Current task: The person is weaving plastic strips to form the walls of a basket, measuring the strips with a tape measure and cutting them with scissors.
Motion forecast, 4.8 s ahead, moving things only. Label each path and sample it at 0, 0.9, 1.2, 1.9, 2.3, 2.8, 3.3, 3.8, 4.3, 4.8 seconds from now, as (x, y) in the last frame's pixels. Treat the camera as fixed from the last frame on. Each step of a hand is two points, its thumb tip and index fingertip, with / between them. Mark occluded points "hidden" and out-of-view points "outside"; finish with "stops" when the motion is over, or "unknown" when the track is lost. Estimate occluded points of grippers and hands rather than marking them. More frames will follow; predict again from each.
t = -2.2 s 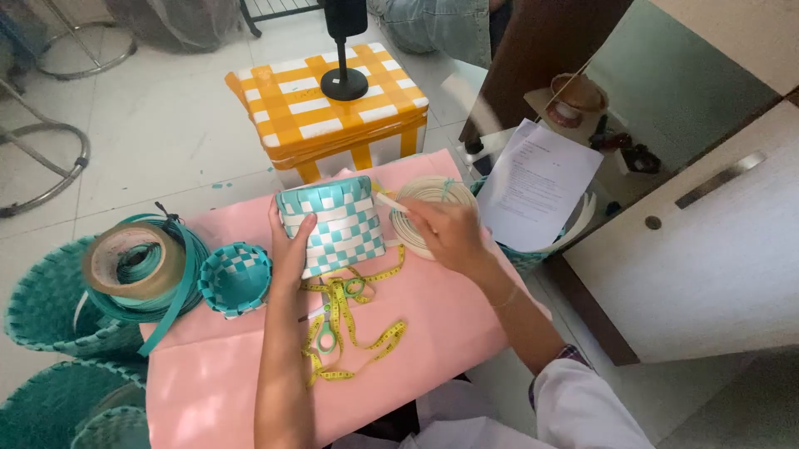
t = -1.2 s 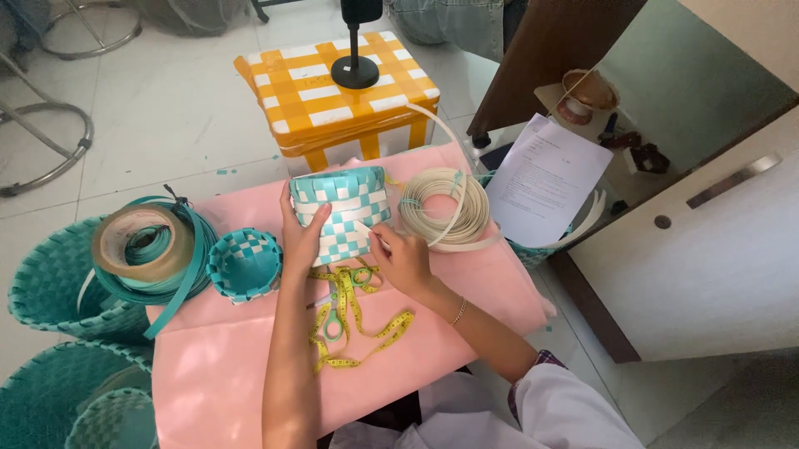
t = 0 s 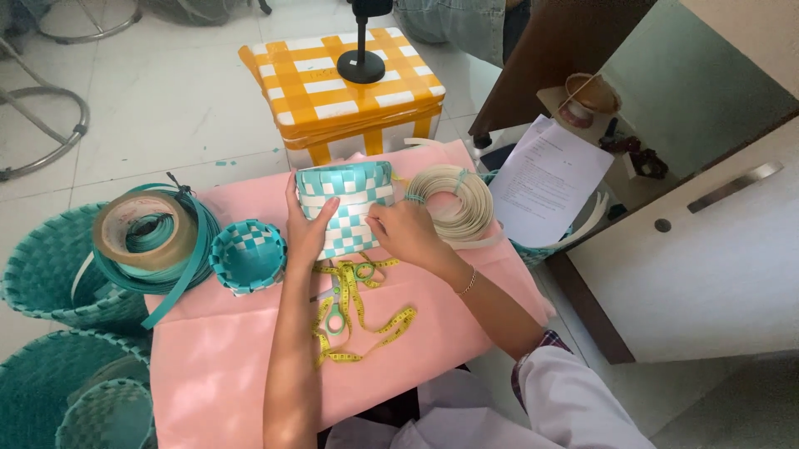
loose white plastic strip: (431, 145) (423, 145) (430, 146) (432, 147) (438, 143) (434, 145) (434, 144) (433, 145) (433, 146) (373, 210)
left hand: (339, 188)/(292, 167) (340, 190)/(295, 164) (345, 219)/(301, 161) (349, 221)/(306, 162) (355, 222)/(315, 162) (352, 212)/(308, 158) (344, 206)/(330, 218) (343, 205)/(330, 217) (349, 202)/(339, 209) (334, 202)/(332, 220)
right hand: (372, 217)/(380, 225) (382, 221)/(384, 224) (382, 222)/(384, 224) (382, 217)/(387, 224) (374, 219)/(384, 228) (373, 217)/(383, 225) (371, 208)/(379, 215) (370, 209)/(378, 215) (368, 207)/(373, 214) (391, 192)/(401, 203)

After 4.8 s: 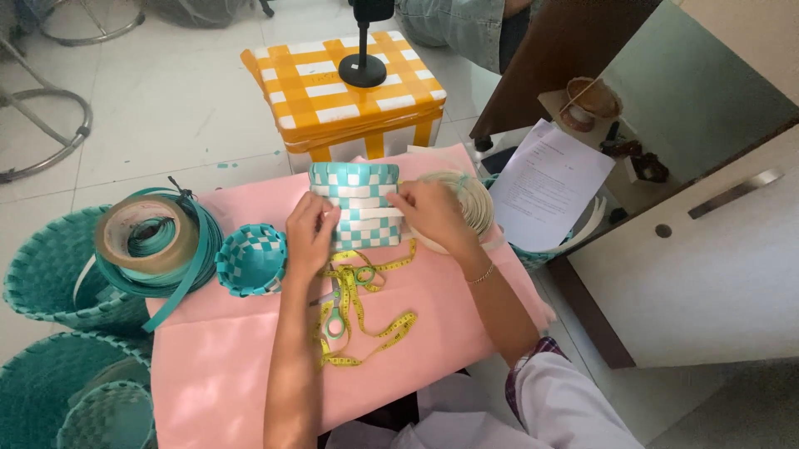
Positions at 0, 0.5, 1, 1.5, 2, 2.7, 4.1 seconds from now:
loose white plastic strip: (375, 212) (351, 205) (333, 209) (328, 215) (409, 191) (424, 201) (425, 202)
left hand: (335, 204)/(333, 222) (331, 205)/(326, 224) (288, 199)/(295, 211) (256, 198)/(276, 218) (322, 193)/(295, 189) (354, 195)/(319, 169) (368, 202)/(321, 171)
right hand: (393, 194)/(403, 205) (356, 198)/(366, 157) (348, 197)/(349, 153) (328, 213)/(313, 193) (351, 197)/(354, 213) (392, 232)/(393, 230) (392, 235)/(390, 241)

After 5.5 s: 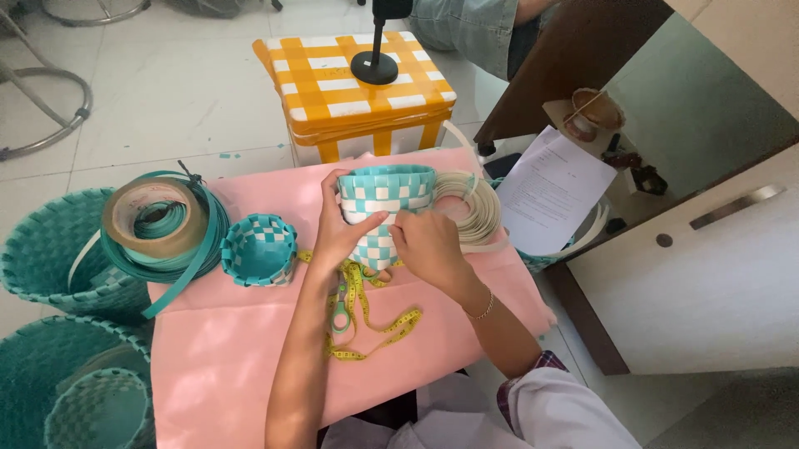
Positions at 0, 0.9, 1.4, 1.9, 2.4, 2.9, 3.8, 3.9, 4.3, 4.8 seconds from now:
teal and white checkered woven basket: (385, 212) (390, 207) (398, 193) (384, 197) (375, 197) (380, 201) (390, 189) (382, 180) (380, 218) (391, 186)
loose white plastic strip: (469, 156) (475, 168) (482, 178) (370, 194) (438, 129) (336, 201) (335, 192) (334, 189) (404, 145) (374, 196)
left hand: (388, 209)/(348, 169) (351, 182)/(338, 159) (375, 198)/(361, 203) (344, 201)/(340, 208) (337, 200)/(340, 210) (316, 195)/(320, 202) (329, 183)/(323, 183) (322, 184)/(315, 185) (362, 208)/(362, 207) (371, 194)/(359, 194)
right hand: (396, 226)/(406, 237) (382, 228)/(392, 239) (378, 214)/(386, 225) (390, 151)/(396, 137) (365, 171)/(372, 146) (369, 183)/(385, 158) (394, 202)/(418, 179) (390, 203)/(418, 184) (411, 207)/(399, 206) (382, 219)/(393, 187)

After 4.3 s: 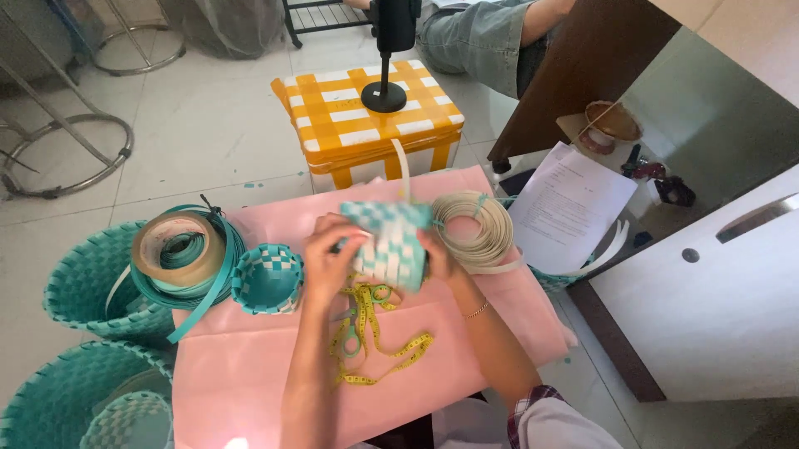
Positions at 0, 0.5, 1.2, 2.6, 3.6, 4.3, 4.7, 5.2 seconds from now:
teal and white checkered woven basket: (387, 242) (397, 210) (395, 210) (401, 210) (399, 212) (394, 216) stops
loose white plastic strip: (403, 172) (376, 223) (365, 232) (368, 238) (391, 233) stops
left hand: (365, 235)/(365, 234) (373, 221)/(361, 222) (376, 220)/(367, 232) (381, 227)/(372, 239) (381, 223)/(332, 188) (375, 224)/(332, 200) (375, 221)/(334, 195) (365, 221)/(332, 200)
right hand: (417, 231)/(407, 229) (389, 244)/(400, 211) (394, 246)/(399, 208) (387, 254)/(399, 222) (399, 249)/(402, 211) (385, 259)/(387, 223) (392, 248)/(393, 221) (388, 246)/(396, 217)

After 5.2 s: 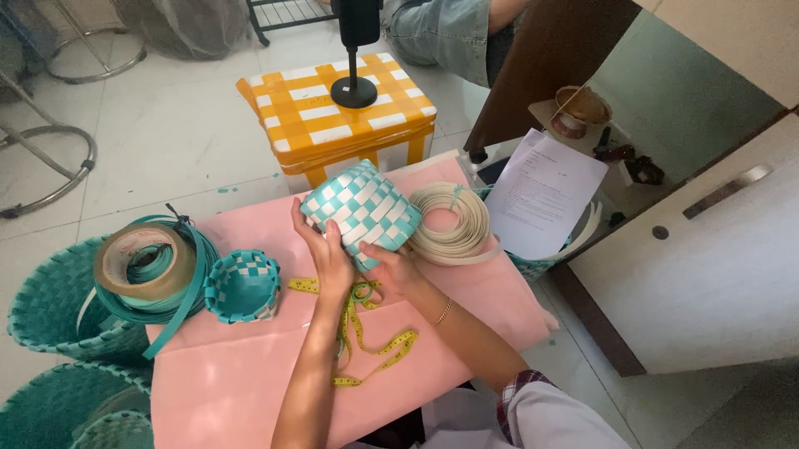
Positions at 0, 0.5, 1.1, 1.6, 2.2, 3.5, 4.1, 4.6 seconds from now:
teal and white checkered woven basket: (362, 213) (376, 202) (366, 211) (363, 212) (357, 213) (337, 225) (282, 259) (292, 238)
loose white plastic strip: (353, 233) (350, 226) (343, 231) (345, 231) (350, 246) (349, 276) (390, 232) (451, 221)
left hand: (331, 222)/(297, 202) (353, 229)/(339, 221) (351, 229)/(335, 230) (356, 229)/(339, 233) (347, 232)/(289, 197) (288, 237)/(325, 233) (297, 241)/(321, 227) (308, 228)/(321, 213)
right hand: (360, 245)/(367, 214) (359, 247)/(373, 214) (360, 248)/(369, 217) (362, 246)/(364, 218) (360, 264)/(357, 234) (362, 236)/(364, 206) (492, 203)/(431, 209) (559, 209)/(537, 196)

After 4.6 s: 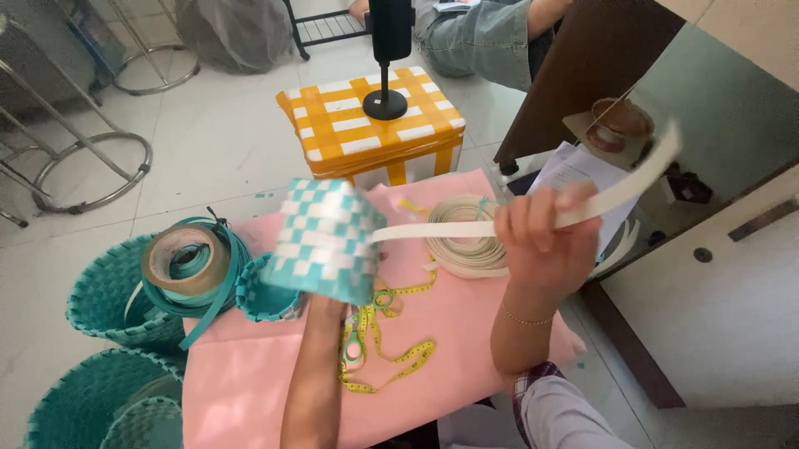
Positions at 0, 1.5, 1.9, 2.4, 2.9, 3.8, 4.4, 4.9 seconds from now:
teal and white checkered woven basket: (325, 242) (358, 234) (346, 232) (341, 234) (337, 223) (348, 234) stops
loose white plastic strip: (481, 229) (451, 230) (382, 253) (387, 243) (386, 247) (378, 251) (381, 259) (382, 257)
left hand: (340, 233)/(353, 219) (371, 281)/(361, 250) (318, 248)/(322, 232) (346, 258)/(333, 232) (354, 270)/(333, 242) (351, 265)/(330, 239) (357, 272)/(341, 246) (369, 269)/(344, 247)
right hand: (591, 222)/(569, 208) (496, 261)/(482, 243) (410, 265)/(393, 252) (391, 259)/(379, 255) (387, 250)/(391, 271) (378, 258)/(379, 281) (384, 264)/(388, 288) (384, 260)/(384, 282)

